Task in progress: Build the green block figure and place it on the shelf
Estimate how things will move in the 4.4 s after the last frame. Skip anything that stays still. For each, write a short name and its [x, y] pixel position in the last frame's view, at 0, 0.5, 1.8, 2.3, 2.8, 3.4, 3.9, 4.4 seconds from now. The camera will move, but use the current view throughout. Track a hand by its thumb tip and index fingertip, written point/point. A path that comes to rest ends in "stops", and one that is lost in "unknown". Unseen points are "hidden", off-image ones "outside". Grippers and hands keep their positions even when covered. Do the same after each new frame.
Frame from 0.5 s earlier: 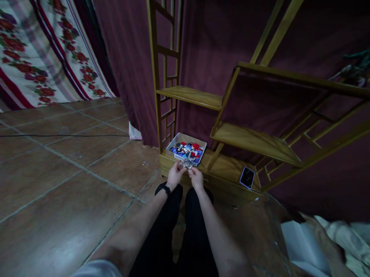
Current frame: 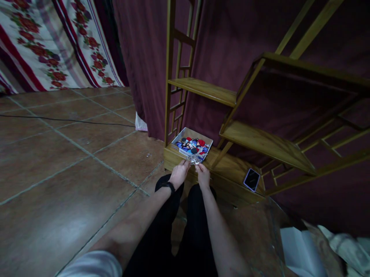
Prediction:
left hand: [189, 167]/[191, 164] [185, 167]/[192, 162] [187, 163]/[187, 163] [186, 162]/[186, 162] [186, 163]/[186, 162] [187, 167]/[186, 166] [186, 172]/[188, 168] [185, 172]/[188, 171]

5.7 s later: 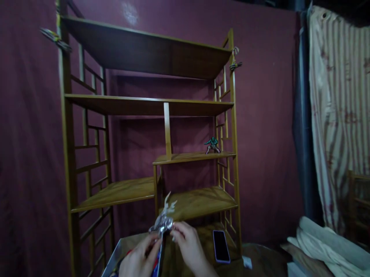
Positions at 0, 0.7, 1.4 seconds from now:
small silver block figure: [164, 221] [191, 140] [185, 144]
left hand: [159, 242]/[162, 238] [191, 147]/[188, 148] [186, 153]/[184, 152]
right hand: [175, 232]/[169, 233] [197, 147]/[195, 146] [192, 153]/[190, 151]

